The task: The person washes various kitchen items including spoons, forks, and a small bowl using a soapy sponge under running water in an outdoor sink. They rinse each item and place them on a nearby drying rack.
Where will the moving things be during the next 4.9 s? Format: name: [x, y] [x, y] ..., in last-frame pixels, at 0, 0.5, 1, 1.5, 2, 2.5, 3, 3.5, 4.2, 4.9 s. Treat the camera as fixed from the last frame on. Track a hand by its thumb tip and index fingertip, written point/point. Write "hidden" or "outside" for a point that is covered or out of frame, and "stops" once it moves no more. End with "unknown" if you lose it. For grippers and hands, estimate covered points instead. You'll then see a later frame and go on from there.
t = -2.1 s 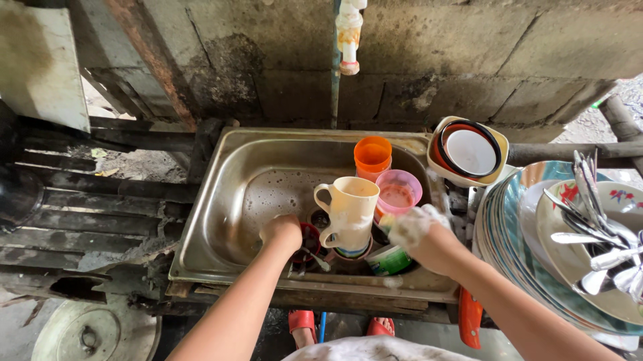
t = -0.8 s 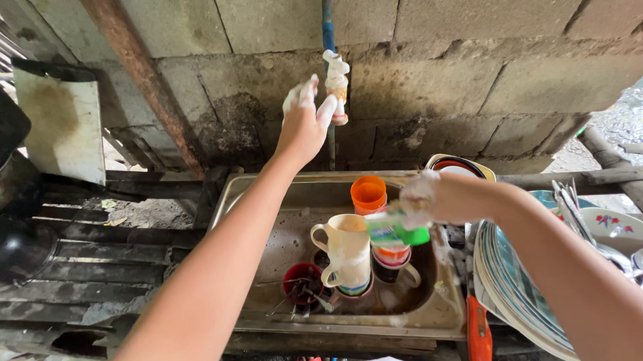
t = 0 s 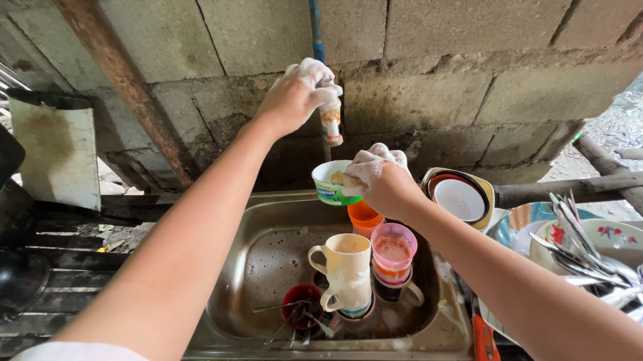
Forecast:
green and white dish soap tub: [338, 183] [337, 170] [333, 169] [336, 167] [371, 172] [414, 245] [429, 290] [434, 302] [431, 307] [456, 321]
soapy yellow and green sponge: [346, 180] [346, 174] [340, 174] [343, 173] [379, 183] [429, 246] [430, 301] [444, 319] [446, 315] [515, 233]
left hand: [333, 91]/[327, 81] [340, 90]/[324, 74] [350, 88]/[321, 91] [340, 93]/[325, 96] [353, 134]/[328, 128] [392, 226]/[387, 220] [413, 274]/[418, 271] [415, 282]/[415, 300] [415, 289]/[415, 295] [437, 267]/[417, 269]
right hand: [357, 187]/[347, 177] [359, 182]/[350, 172] [354, 182]/[344, 171] [358, 180]/[348, 172] [392, 194]/[383, 182] [435, 255]/[441, 252] [432, 322]/[430, 312] [439, 334]/[436, 323] [450, 330]/[452, 333] [537, 217]/[526, 221]

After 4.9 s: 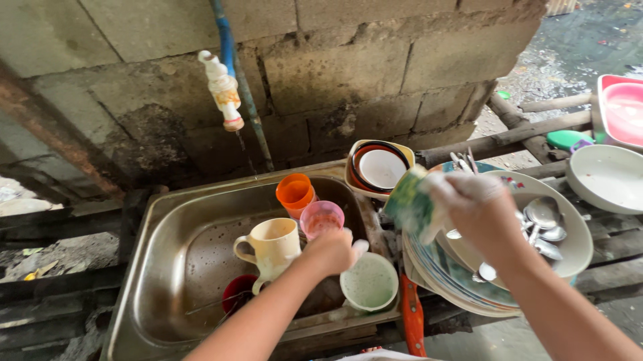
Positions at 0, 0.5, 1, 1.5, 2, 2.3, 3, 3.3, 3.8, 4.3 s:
soapy yellow and green sponge: [413, 204] [548, 166] [576, 180] [584, 171] [585, 165] [575, 168] [554, 183] [565, 170] [516, 154] [421, 149]
bunch of metal spoons: [539, 223] [539, 223] [532, 221] [535, 244] [513, 217] [509, 208] [513, 220] [507, 189] [426, 158] [335, 157]
left hand: [362, 242]/[346, 247] [498, 214]/[489, 214] [536, 218]/[513, 212] [534, 236]/[535, 214] [496, 215]/[499, 208] [483, 210]/[486, 202] [481, 214]/[490, 214] [471, 203]/[476, 204] [403, 174]/[409, 170] [350, 158]/[352, 175]
right hand: [428, 187]/[423, 191] [578, 148]/[562, 157] [616, 164]/[600, 170] [628, 154]/[611, 160] [631, 149]/[609, 153] [617, 152]/[596, 155] [594, 166]/[574, 175] [614, 163]/[601, 160] [561, 142]/[555, 138] [454, 132]/[436, 133]

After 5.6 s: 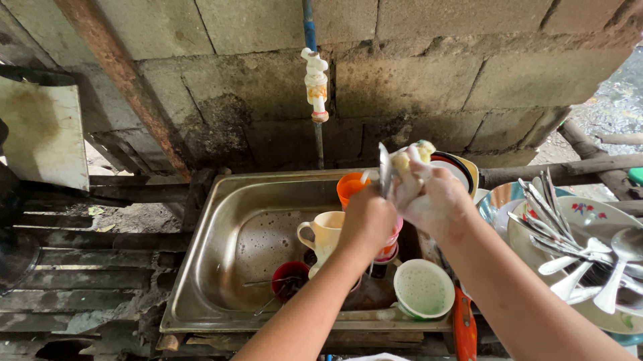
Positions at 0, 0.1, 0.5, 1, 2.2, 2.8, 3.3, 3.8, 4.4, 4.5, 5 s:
soapy yellow and green sponge: [412, 160] [425, 147] [395, 183] [360, 207] [354, 177] [373, 162] [399, 138] [403, 147] [370, 181] [385, 168] [326, 215]
bunch of metal spoons: [385, 180] [394, 194] [381, 192] [337, 167] [332, 200] [341, 183] [374, 201] [379, 214] [360, 206] [357, 211] [301, 190]
left hand: [393, 192]/[391, 197] [397, 206]/[394, 215] [380, 218]/[384, 224] [347, 165]/[358, 172] [352, 199]/[362, 189] [350, 189]/[354, 188] [376, 221]/[379, 222] [372, 234]/[380, 232] [363, 219]/[367, 236] [362, 221]/[363, 242] [307, 196]/[323, 212]
right hand: [415, 164]/[407, 158] [433, 159]/[421, 151] [398, 178]/[394, 180] [359, 215]/[346, 206] [365, 193]/[347, 167] [380, 159]/[367, 165] [406, 152]/[391, 144] [410, 146]/[398, 143] [374, 179]/[366, 172] [370, 185]/[364, 175] [324, 212]/[316, 213]

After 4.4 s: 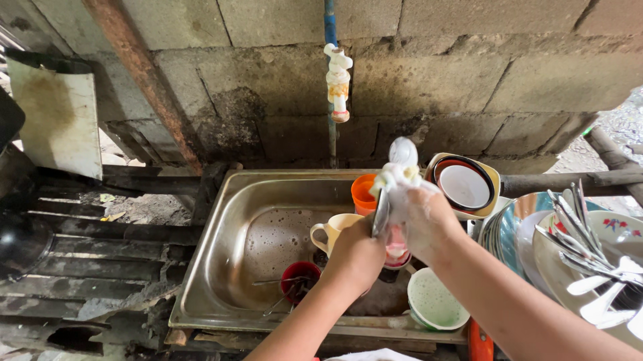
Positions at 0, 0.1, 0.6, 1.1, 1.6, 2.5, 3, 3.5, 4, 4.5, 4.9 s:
soapy yellow and green sponge: [395, 183] [411, 171] [347, 216] [375, 247] [431, 275] [441, 236] [399, 169] [400, 159] [378, 169] [395, 160] [417, 163]
bunch of metal spoons: [383, 209] [379, 214] [321, 189] [277, 221] [293, 290] [318, 221] [353, 200] [352, 183] [342, 195] [359, 183] [371, 199]
left hand: [386, 223]/[388, 240] [384, 224]/[383, 245] [327, 195]/[343, 212] [285, 213]/[292, 227] [305, 276]/[305, 283] [332, 216]/[333, 220] [368, 188]/[371, 196] [362, 181]/[373, 195] [362, 208]/[372, 200] [378, 191]/[374, 208] [375, 212]/[375, 228]
right hand: [399, 181]/[390, 173] [395, 188]/[388, 177] [345, 213]/[336, 213] [381, 244]/[368, 246] [432, 289]/[430, 274] [455, 252]/[449, 244] [402, 183]/[404, 182] [400, 182]/[401, 168] [379, 197]/[366, 164] [395, 167]/[386, 162] [414, 164]/[403, 161]

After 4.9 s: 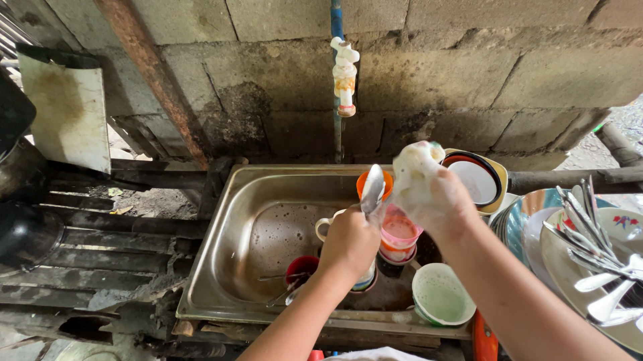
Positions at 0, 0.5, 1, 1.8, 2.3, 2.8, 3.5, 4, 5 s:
soapy yellow and green sponge: [419, 160] [412, 180] [386, 211] [427, 177] [386, 173] [414, 168] [398, 184] [411, 185] [389, 236]
bunch of metal spoons: [373, 197] [388, 197] [370, 169] [365, 175] [359, 194] [380, 182] [353, 177] [383, 182] [330, 177]
left hand: [377, 210]/[377, 226] [383, 215]/[385, 230] [380, 175]/[399, 180] [383, 183]/[389, 179] [381, 204]/[387, 203] [395, 189]/[388, 209] [364, 181]/[378, 190] [387, 196]/[394, 205] [339, 171]/[354, 166]
right hand: [416, 162]/[405, 159] [402, 181]/[397, 181] [398, 210]/[385, 199] [428, 180]/[422, 182] [387, 199]/[374, 170] [415, 162]/[404, 160] [405, 181]/[393, 171] [411, 176]/[403, 178] [379, 214]/[380, 233]

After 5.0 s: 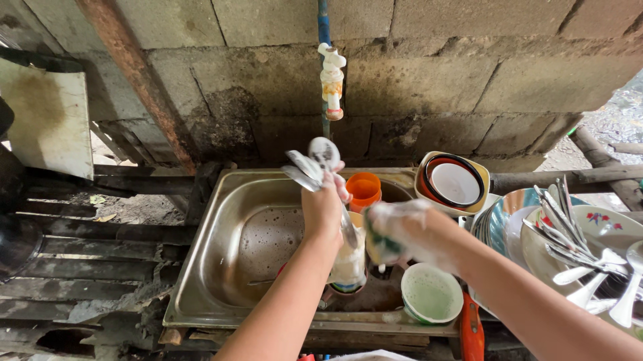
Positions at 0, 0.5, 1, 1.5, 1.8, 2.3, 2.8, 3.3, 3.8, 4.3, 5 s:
soapy yellow and green sponge: [381, 234] [373, 191] [386, 166] [379, 173] [393, 162] [417, 144] [392, 182] [386, 239] [429, 276] [438, 279] [444, 201]
bunch of metal spoons: [321, 176] [339, 188] [341, 197] [343, 197] [357, 186] [381, 217] [372, 197] [339, 179] [351, 191] [366, 199] [403, 202]
left hand: [330, 171]/[344, 165] [358, 213]/[356, 213] [366, 196]/[371, 189] [365, 208]/[375, 203] [366, 196]/[367, 196] [378, 232]/[382, 234] [371, 218]/[382, 233] [349, 188]/[359, 178] [357, 194]/[369, 191] [374, 206]/[384, 204] [407, 219]/[407, 211]
right hand: [371, 213]/[372, 231] [368, 207]/[360, 192] [387, 176]/[380, 170] [380, 201]/[368, 169] [385, 164]/[379, 162] [419, 153]/[413, 146] [390, 197]/[379, 183] [381, 225]/[373, 232] [437, 298]/[430, 290] [447, 289]/[440, 280] [448, 213]/[436, 191]

